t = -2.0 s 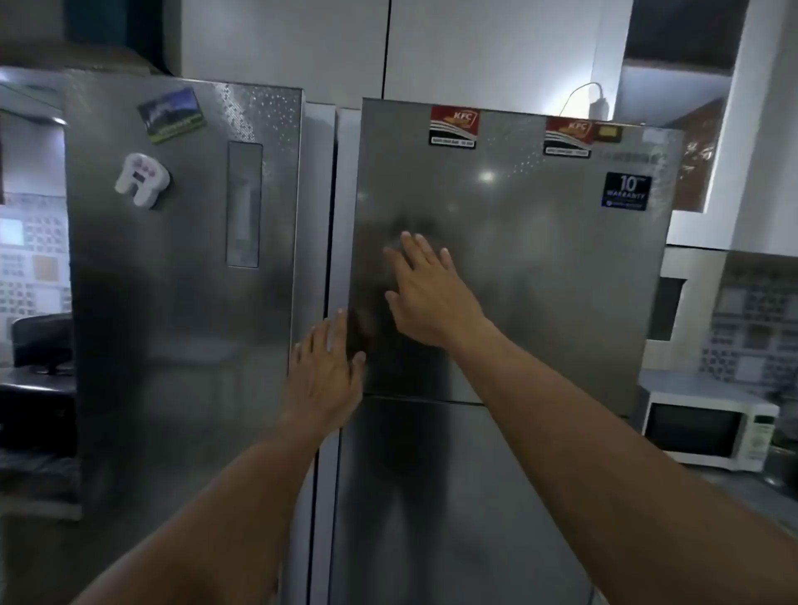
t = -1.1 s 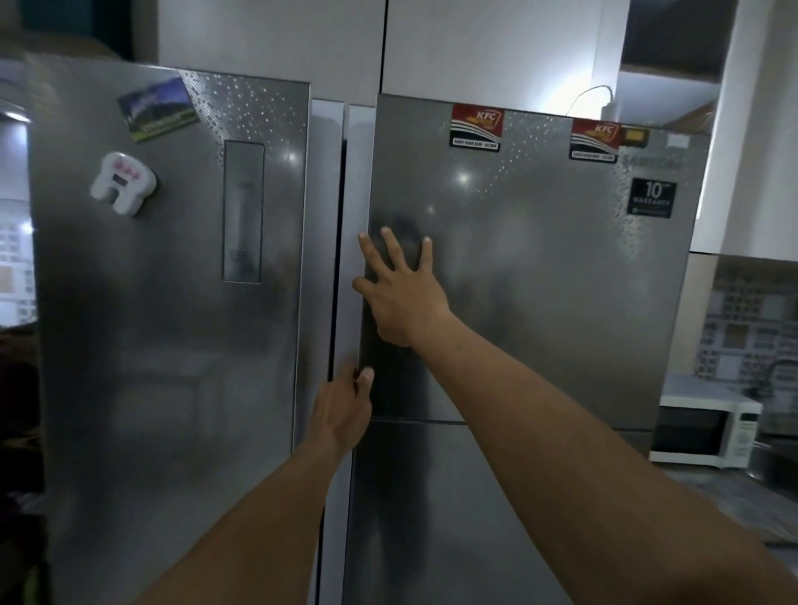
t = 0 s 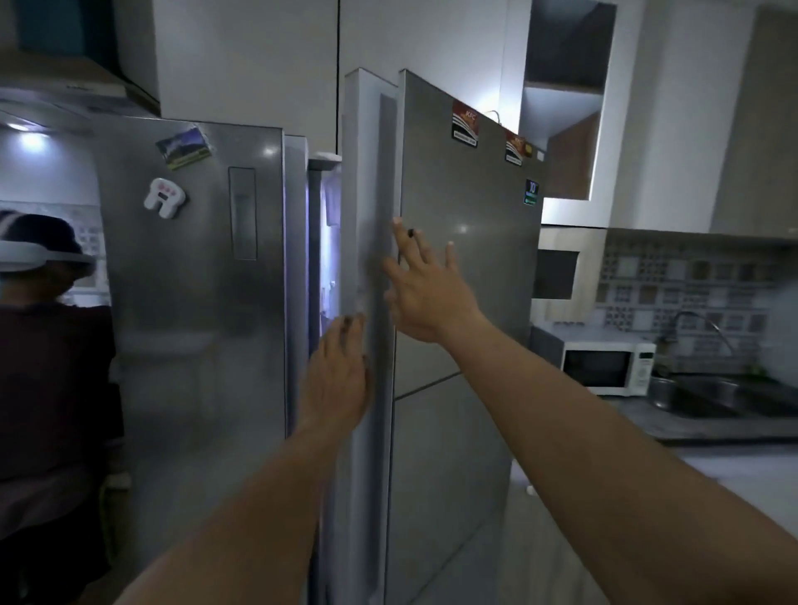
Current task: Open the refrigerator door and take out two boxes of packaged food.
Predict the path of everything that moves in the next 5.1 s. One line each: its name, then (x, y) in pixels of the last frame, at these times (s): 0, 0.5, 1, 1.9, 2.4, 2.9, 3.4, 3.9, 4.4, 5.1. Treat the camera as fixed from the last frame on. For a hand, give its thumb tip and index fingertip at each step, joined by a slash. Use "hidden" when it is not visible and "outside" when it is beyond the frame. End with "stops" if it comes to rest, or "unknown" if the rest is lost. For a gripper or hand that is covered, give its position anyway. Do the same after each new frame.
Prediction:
steel refrigerator door with KFC stickers: (449, 362) (477, 411) (534, 415) (631, 394) stops
left hand: (355, 366)/(354, 321) (447, 401)/(448, 361) (475, 418)/(467, 363) (623, 402)/(594, 349) (652, 395)/(629, 342) (657, 394)/(647, 344) (677, 390)/(669, 342) (696, 380)/(686, 334) (690, 370)/(676, 330) (701, 367)/(685, 325)
right hand: (387, 289)/(384, 260) (471, 301)/(494, 238) (597, 362)/(651, 259) (704, 385)/(744, 356) (732, 375)/(784, 334) (712, 383)/(789, 337) (732, 380)/(797, 335) (751, 375)/outside (750, 368)/(794, 330) (754, 363)/outside

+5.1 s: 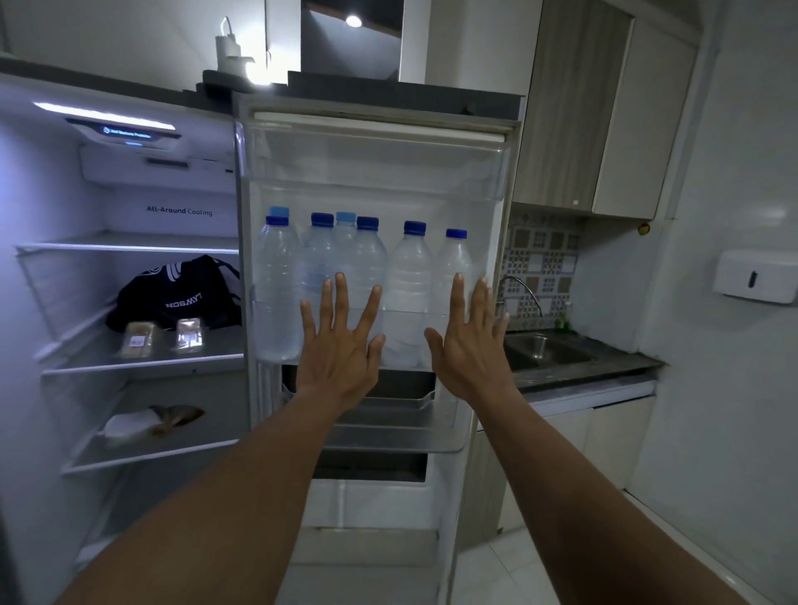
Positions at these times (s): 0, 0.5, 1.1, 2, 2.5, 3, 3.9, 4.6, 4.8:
clear packaged sandwich box: (137, 339) (137, 339) (137, 339) (137, 339) (140, 334) (138, 333) (78, 318) (55, 341) (82, 362)
clear packaged sandwich box: (190, 334) (190, 334) (190, 334) (190, 334) (188, 331) (192, 328) (157, 312) (160, 342) (190, 365)
left hand: (379, 333)/(367, 287) (195, 336)/(185, 283) (52, 341)/(41, 297) (140, 335)/(116, 316) (163, 345)/(139, 313) (157, 349)/(137, 318) (95, 345)/(73, 295) (79, 385)/(62, 312) (100, 407)/(89, 325)
right hand: (426, 325)/(464, 276) (267, 320)/(286, 260) (122, 330)/(140, 286) (169, 333)/(193, 315) (166, 346)/(190, 313) (173, 345)/(194, 313) (137, 336)/(163, 293) (114, 384)/(166, 309) (132, 410)/(191, 326)

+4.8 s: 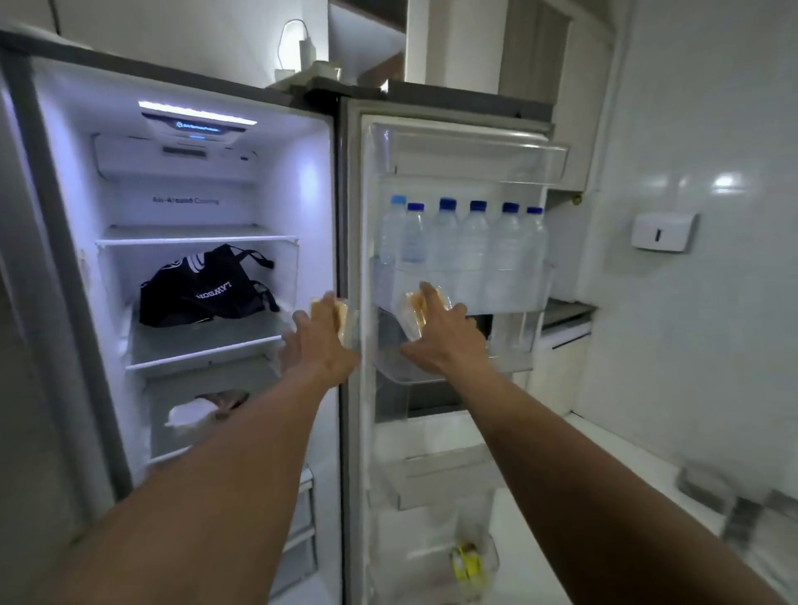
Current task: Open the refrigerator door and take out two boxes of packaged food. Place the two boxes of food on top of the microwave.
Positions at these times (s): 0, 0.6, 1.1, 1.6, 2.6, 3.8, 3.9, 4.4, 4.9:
clear packaged sandwich box: (334, 321) (543, 334) (649, 316) (652, 292) (618, 265) (487, 252) (483, 253) (442, 255) (422, 264)
clear packaged sandwich box: (420, 313) (644, 344) (756, 327) (735, 301) (674, 264) (508, 248) (502, 249) (460, 253) (438, 263)
left hand: (359, 351)/(328, 294) (563, 375)/(535, 299) (668, 354)/(649, 293) (667, 320)/(653, 274) (633, 281)/(616, 253) (491, 264)/(481, 243) (487, 264)/(476, 243) (448, 265)/(436, 248) (429, 272)/(416, 258)
right hand: (401, 346)/(426, 285) (618, 380)/(669, 311) (735, 353)/(782, 300) (719, 318)/(755, 280) (664, 277)/(681, 251) (505, 259)/(506, 241) (499, 259)/(500, 241) (456, 263)/(458, 248) (436, 271)/(437, 258)

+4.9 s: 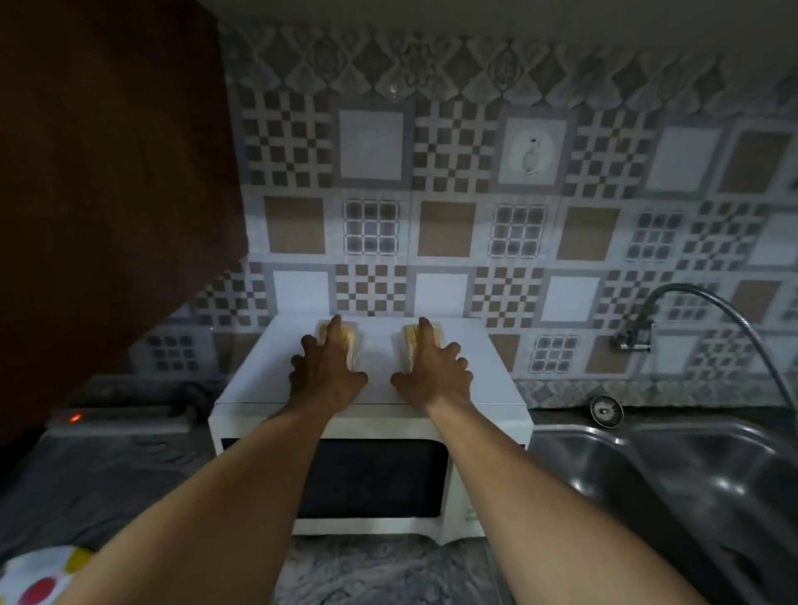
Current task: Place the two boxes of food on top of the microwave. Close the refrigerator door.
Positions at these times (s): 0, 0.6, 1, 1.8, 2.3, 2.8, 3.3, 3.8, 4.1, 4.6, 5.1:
left hand: (364, 375)/(334, 314) (362, 350)/(328, 302) (318, 311)/(298, 271) unknown
right hand: (396, 374)/(427, 319) (393, 342)/(428, 301) (394, 307)/(423, 265) unknown

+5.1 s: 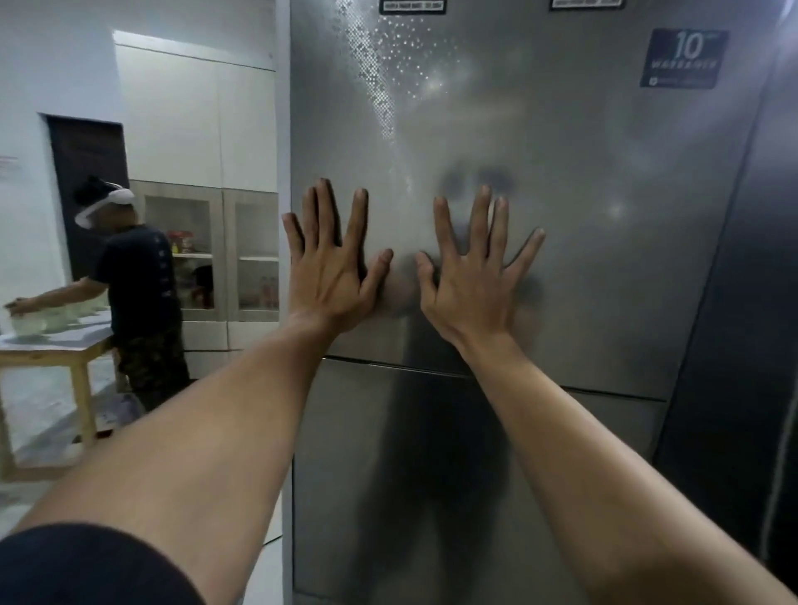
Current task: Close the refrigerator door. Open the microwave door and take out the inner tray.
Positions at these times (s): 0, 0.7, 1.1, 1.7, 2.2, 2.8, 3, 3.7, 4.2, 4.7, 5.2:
steel refrigerator door with KFC stickers: (493, 337) (470, 311) (481, 298) (487, 294) (499, 287) (480, 281) (480, 281) (480, 281) hidden hidden hidden
left hand: (385, 250)/(356, 192) (404, 243)/(393, 201) (433, 240)/(424, 202) (469, 242)/(467, 209) (492, 249)/(490, 215) (513, 255)/(523, 215) (532, 262)/(549, 215) outside unknown
right hand: (425, 255)/(448, 198) (443, 247)/(462, 202) (469, 241)/(490, 196) (497, 246)/(517, 204) (513, 253)/(529, 208) (535, 272)/(562, 227) (558, 284)/(597, 235) unknown

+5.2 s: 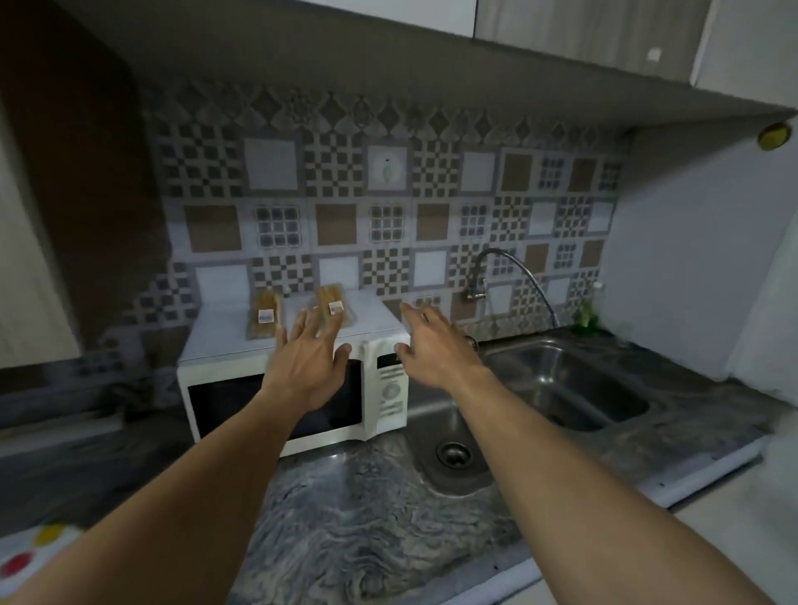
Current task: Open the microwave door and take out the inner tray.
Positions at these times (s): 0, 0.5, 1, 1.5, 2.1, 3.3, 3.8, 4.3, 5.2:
white microwave door with dark window: (277, 405) (277, 405) (277, 405) (277, 405) (277, 405) (277, 405) (286, 420) (286, 431) (208, 502)
left hand: (347, 340)/(338, 303) (356, 363)/(351, 367) (372, 368)/(365, 383) (372, 371)/(369, 386) (371, 372)/(368, 388) (374, 382)/(369, 400) (333, 350)/(321, 364) (340, 353)/(292, 364) (232, 412)/(189, 392)
right hand: (399, 343)/(406, 299) (381, 339)/(380, 312) (384, 341)/(377, 322) (387, 341)/(376, 323) (388, 340)/(376, 322) (387, 343)/(375, 325) (392, 346)/(377, 328) (377, 343)/(373, 343) (294, 369)/(292, 340)

